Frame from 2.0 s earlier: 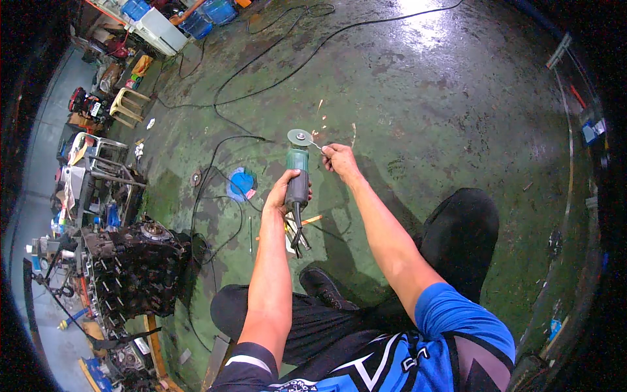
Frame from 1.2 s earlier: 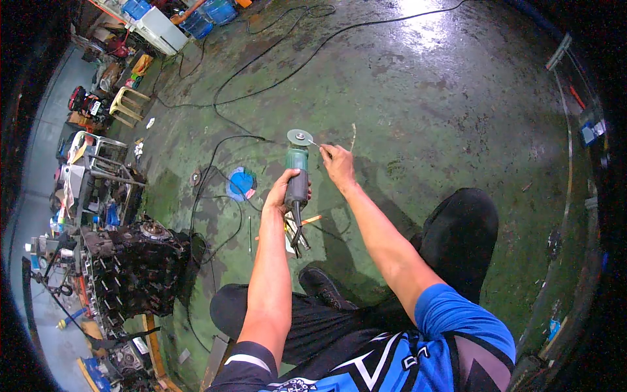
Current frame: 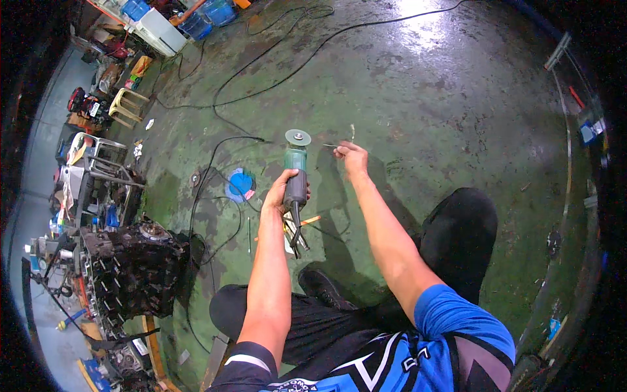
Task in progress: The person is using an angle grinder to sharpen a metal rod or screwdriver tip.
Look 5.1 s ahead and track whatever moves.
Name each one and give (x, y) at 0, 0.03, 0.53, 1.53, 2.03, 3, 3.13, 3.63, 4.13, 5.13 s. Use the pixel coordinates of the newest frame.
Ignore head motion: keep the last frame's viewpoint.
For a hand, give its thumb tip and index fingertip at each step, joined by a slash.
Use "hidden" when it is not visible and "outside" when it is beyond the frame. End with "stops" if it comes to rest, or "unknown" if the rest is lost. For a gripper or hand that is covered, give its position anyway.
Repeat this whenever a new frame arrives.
thin metal rod: (332, 146) (331, 146) (336, 144) (322, 144) (321, 149) (317, 147) (318, 148) (317, 148) stops
right hand: (341, 141)/(340, 137) (340, 142)/(340, 138) (342, 143)/(341, 141) (326, 142)/(325, 149) (322, 145)/(322, 152) (321, 147)/(325, 148) (322, 150)/(324, 149) (323, 153)/(322, 147) (320, 151)/(321, 149) (319, 147)/(319, 153)

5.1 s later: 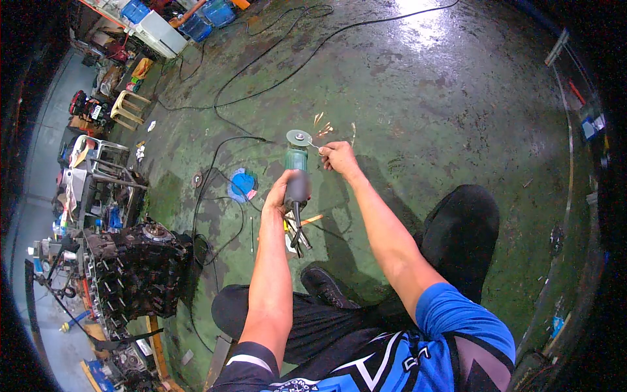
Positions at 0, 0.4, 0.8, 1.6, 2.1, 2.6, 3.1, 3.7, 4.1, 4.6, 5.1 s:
thin metal rod: (318, 148) (325, 143) (333, 133) (336, 143) (323, 147) (321, 150) (321, 149) (325, 143) (324, 147) (321, 146) (325, 141)
right hand: (323, 144)/(324, 149) (329, 142)/(327, 146) (336, 135)/(334, 137) (341, 143)/(340, 143) (326, 143)/(327, 149) (323, 145)/(326, 152) (324, 145)/(328, 148) (327, 145)/(331, 142) (326, 146)/(328, 143) (325, 150)/(325, 147) (329, 143)/(333, 142)

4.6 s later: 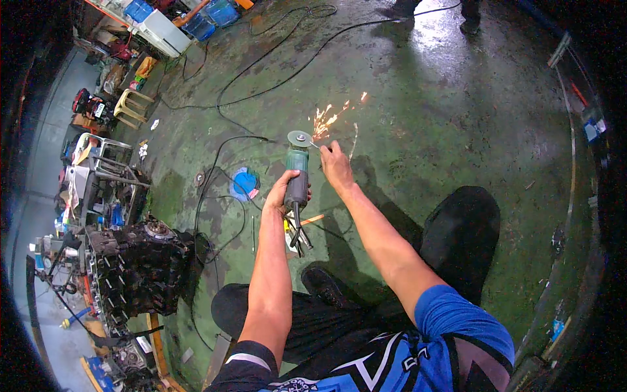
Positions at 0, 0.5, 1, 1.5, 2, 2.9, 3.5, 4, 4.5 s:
thin metal rod: (318, 148) (323, 143) (316, 151) (318, 150) (317, 150) (331, 150) (325, 145) (323, 149) (320, 150)
right hand: (322, 151)/(323, 148) (327, 144)/(331, 144) (319, 149)/(322, 149) (321, 146)/(321, 149) (320, 149)/(322, 149) (337, 149)/(337, 142) (329, 144)/(327, 147) (325, 145)/(325, 150) (321, 147)/(326, 149)

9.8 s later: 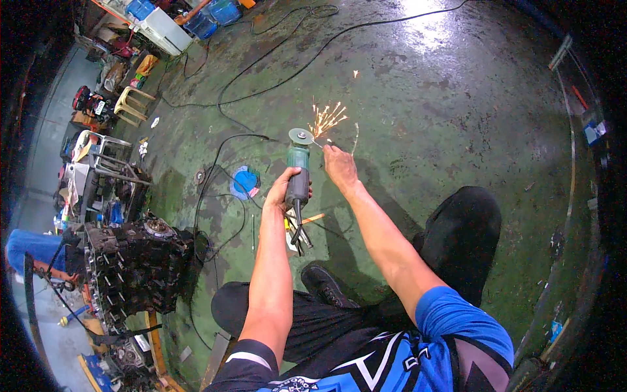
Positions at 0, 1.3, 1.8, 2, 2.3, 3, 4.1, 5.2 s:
right hand: (328, 150)/(327, 149) (326, 145)/(326, 150) (336, 140)/(333, 142) (338, 141)/(336, 140) (333, 142)/(332, 140) (325, 145)/(323, 152) stops

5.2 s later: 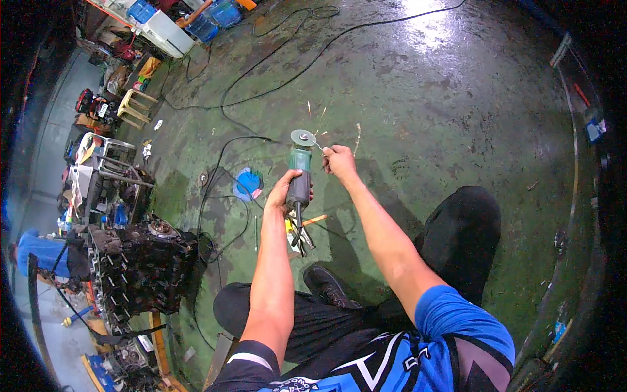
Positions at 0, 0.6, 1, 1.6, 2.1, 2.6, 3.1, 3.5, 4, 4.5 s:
green and black angle grinder: (300, 167) (302, 166) (299, 161) (289, 151) (281, 151) (283, 148) (282, 148) (289, 143) (299, 153) (297, 158)
thin metal rod: (321, 150) (322, 148) (330, 135) (322, 169) (312, 179) (316, 178) (316, 181) (332, 163) (323, 131) (318, 135)
left hand: (301, 166)/(310, 175) (300, 165)/(311, 173) (298, 159)/(309, 167) (287, 146)/(298, 151) (282, 148)/(295, 154) (283, 144)/(297, 150) (282, 143)/(296, 149) (288, 142)/(301, 148) (296, 155)/(307, 163) (297, 157)/(308, 166)
right hand: (327, 145)/(326, 154) (326, 150)/(329, 152) (334, 142)/(334, 147) (324, 177)/(319, 182) (315, 184)/(309, 188) (317, 184)/(312, 187) (318, 187)/(310, 190) (331, 171)/(327, 177) (325, 130)/(327, 136) (323, 133)/(328, 136)

